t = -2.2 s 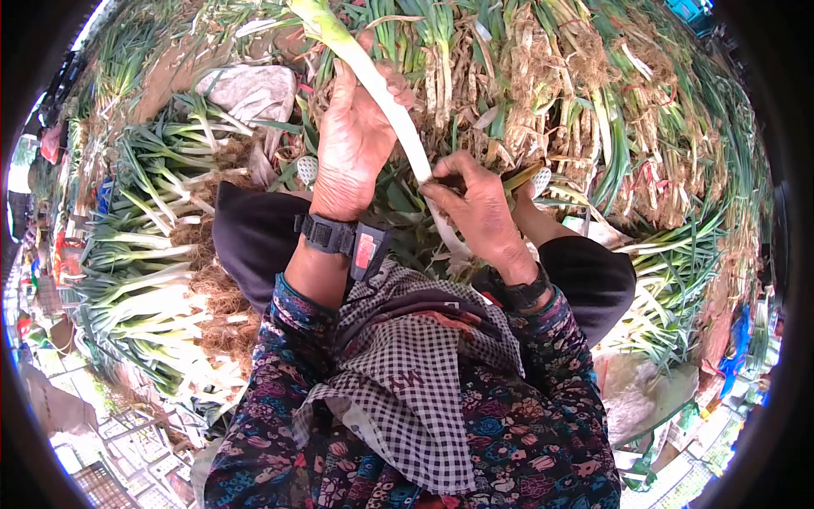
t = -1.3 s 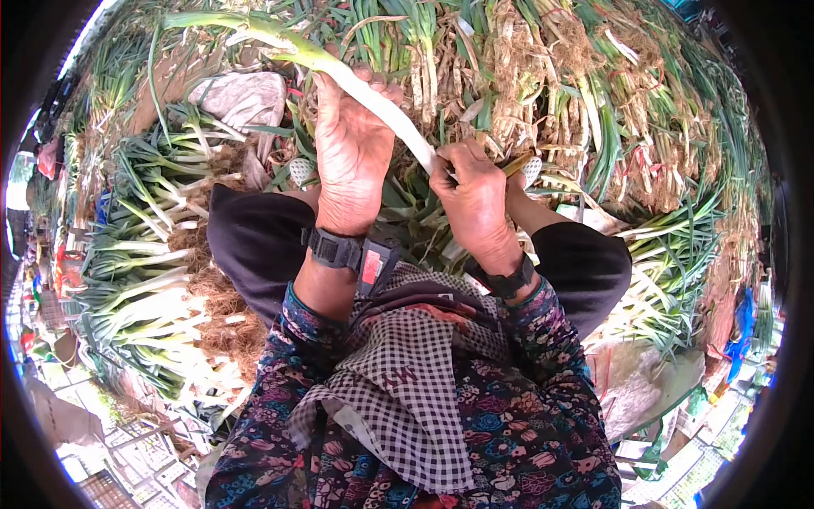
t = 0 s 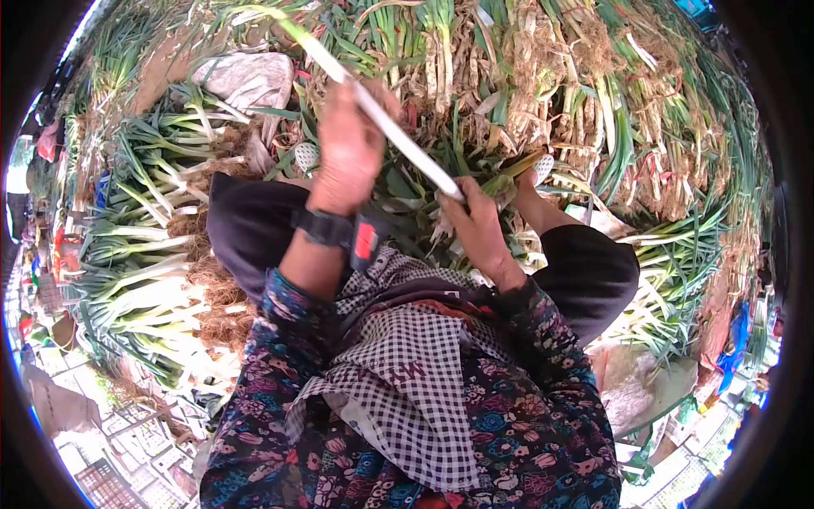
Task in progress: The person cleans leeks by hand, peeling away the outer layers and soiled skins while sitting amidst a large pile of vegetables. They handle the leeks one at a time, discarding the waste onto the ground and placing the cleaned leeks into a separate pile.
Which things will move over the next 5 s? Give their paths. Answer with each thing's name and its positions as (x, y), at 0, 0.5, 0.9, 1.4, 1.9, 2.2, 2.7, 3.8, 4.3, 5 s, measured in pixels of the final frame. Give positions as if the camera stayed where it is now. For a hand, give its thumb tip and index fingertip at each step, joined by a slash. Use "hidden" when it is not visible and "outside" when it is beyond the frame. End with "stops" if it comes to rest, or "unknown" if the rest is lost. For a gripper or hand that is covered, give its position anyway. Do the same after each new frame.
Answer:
long white leek with thin green top: (369, 104) (321, 93) (642, 154) hidden hidden hidden hidden hidden hidden hidden
slender leek with long drooping leaves: (445, 61) (445, 61) (445, 61) (445, 61) (457, 42) (471, 55) (502, 173) (464, 120) (495, 137) (493, 144)
left hand: (347, 78)/(359, 80) (302, 70)/(314, 74) (575, 141)/(580, 141) (429, 105)/(428, 107) (462, 82)/(450, 90) (480, 110)/(473, 114) (469, 174)/(465, 177) (419, 11)/(441, 11) (472, 111)/(483, 94) (491, 146)/(503, 154)
right hand: (444, 196)/(451, 196) (486, 245)/(483, 243) (593, 224)/(589, 209) (684, 276)/(678, 272) (509, 192)/(518, 167) (512, 152)/(515, 141) (498, 150)/(486, 152) (489, 208)/(486, 186) (494, 200)/(504, 189) (488, 213)/(473, 213)

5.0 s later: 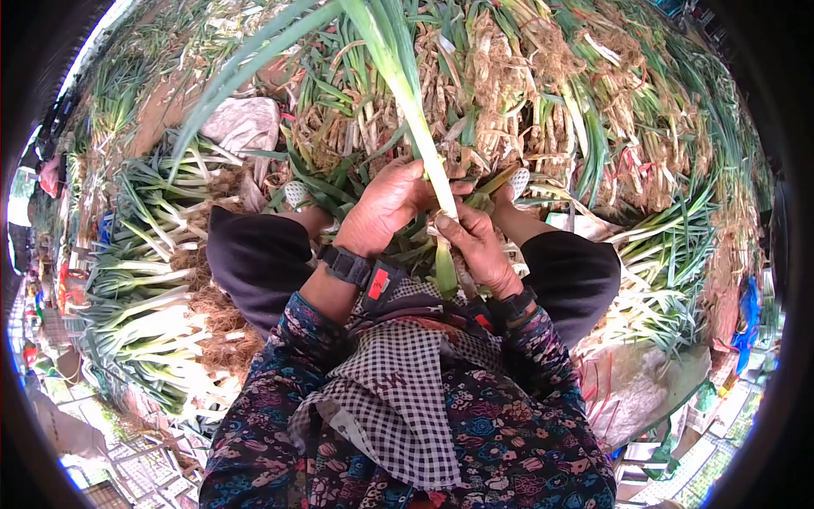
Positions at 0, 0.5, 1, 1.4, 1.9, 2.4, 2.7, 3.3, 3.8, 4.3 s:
slender leek with long drooping leaves: (429, 155) (431, 140) (426, 139) (418, 141) (374, 153) (313, 119) (332, 121) (327, 132) (322, 126) (274, 126)
left hand: (435, 160)/(450, 165) (426, 160)/(417, 147) (429, 170)/(418, 172) (379, 94)/(401, 95) (329, 77)/(361, 71) (238, 69)/(268, 57) (269, 86)/(301, 72) (257, 101)/(284, 94) (255, 97)/(280, 95) (207, 99)/(229, 97)
right hand: (441, 219)/(429, 222) (432, 208)/(439, 203) (437, 209)/(448, 202) (427, 211)/(437, 200) (414, 219)/(411, 200) (452, 223)/(450, 216) (370, 166)/(371, 146) (425, 164)/(428, 162) (403, 146)/(406, 139) (423, 191)/(419, 165)

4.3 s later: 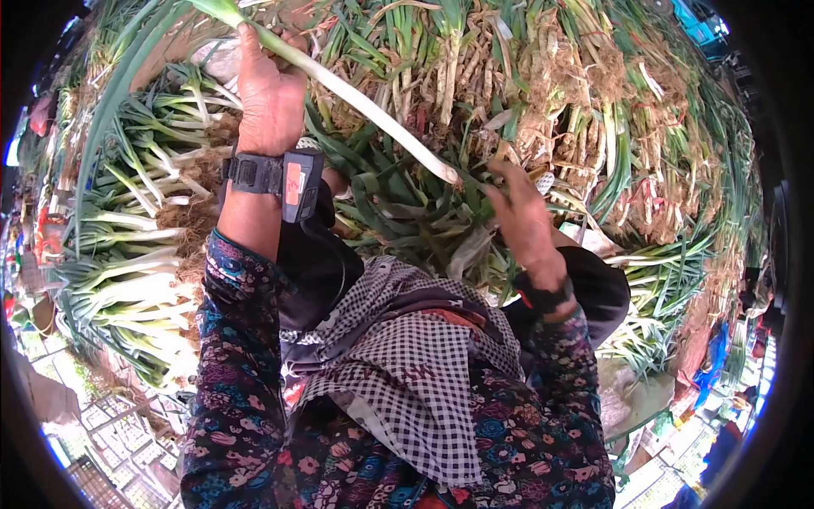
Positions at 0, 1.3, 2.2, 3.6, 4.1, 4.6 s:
slender leek with long drooping leaves: (324, 79) (329, 72) (371, 104) (358, 98) (379, 109) (387, 113)
thick leek with broad green leaves: (452, 66) (432, 111) (435, 88) (480, 95) (427, 115) (431, 122)
left hand: (240, 29)/(269, 32) (349, 24)/(359, 45) (397, 59)/(396, 50) (373, 40)/(375, 49) (405, 46)/(399, 44) (409, 54)/(407, 51)
right hand: (487, 196)/(491, 167) (427, 161)/(417, 172) (445, 187)/(462, 163) (470, 161)/(461, 164) (449, 155)/(457, 142) (448, 115)/(451, 124)

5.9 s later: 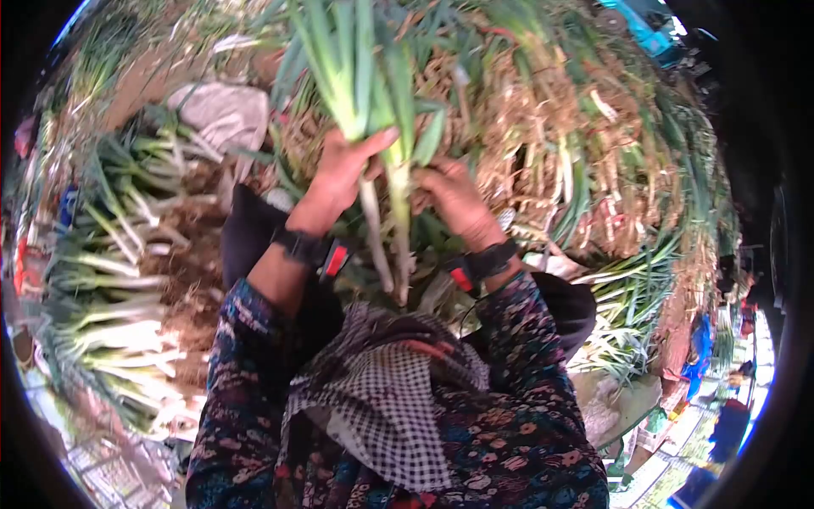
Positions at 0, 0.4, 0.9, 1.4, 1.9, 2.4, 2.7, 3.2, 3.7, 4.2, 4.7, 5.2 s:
slender leek with long drooping leaves: (365, 181) (366, 179) (349, 146) (370, 179) (371, 173) (386, 186) (325, 153) (366, 174) (358, 172) (324, 153) (348, 162) (328, 150)
thick leek with broad green leaves: (399, 188) (397, 180) (388, 163) (409, 176) (416, 159) (451, 147) (471, 127) (396, 160) (384, 170) (349, 140) (371, 144) (354, 132)
left hand: (395, 136)/(391, 126) (391, 123)/(384, 116) (386, 122)/(377, 110) (392, 124)/(388, 123) (401, 128)/(397, 124) (412, 149)/(414, 147) (349, 107)/(348, 105) (391, 133)/(384, 132) (371, 115)/(369, 111) (321, 86)/(316, 85) (336, 96)/(335, 98) (293, 82)/(293, 81)
right hand: (414, 172)/(405, 168) (415, 232)/(419, 231) (390, 219)/(379, 207) (404, 216)/(411, 209) (403, 196)/(402, 206) (434, 170)/(430, 174) (451, 176)/(462, 168) (415, 203)/(426, 166) (407, 219)/(409, 209) (434, 225)/(434, 215) (409, 184)/(416, 179) (469, 236)/(476, 232)

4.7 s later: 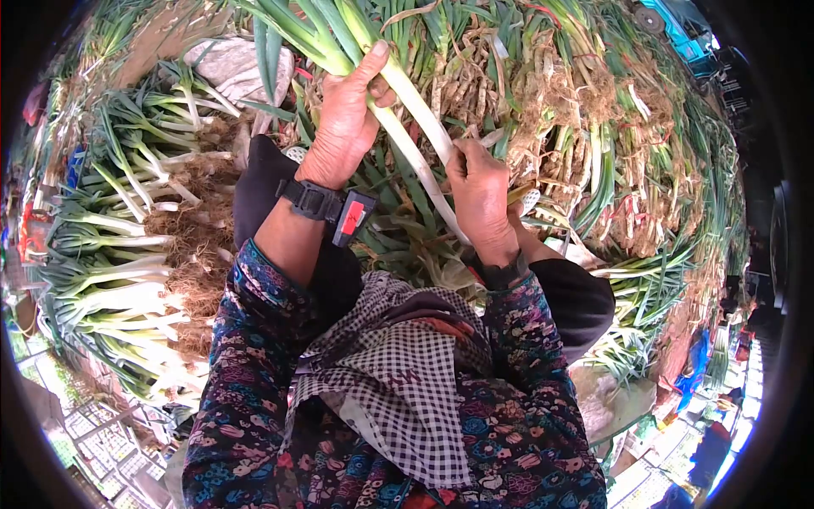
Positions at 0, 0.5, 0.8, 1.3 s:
slender leek with long drooping leaves: (388, 121) (365, 105) (365, 107) (314, 90)
thick leek with broad green leaves: (415, 104) (397, 89) (395, 96) (352, 79)
left hand: (382, 47)/(379, 49) (332, 27)/(331, 28) (343, 27)/(344, 24) (255, 24)/(267, 25)
right hand: (451, 152)/(458, 148) (502, 215)/(508, 210) (497, 184)/(500, 164) (478, 269)/(483, 261)

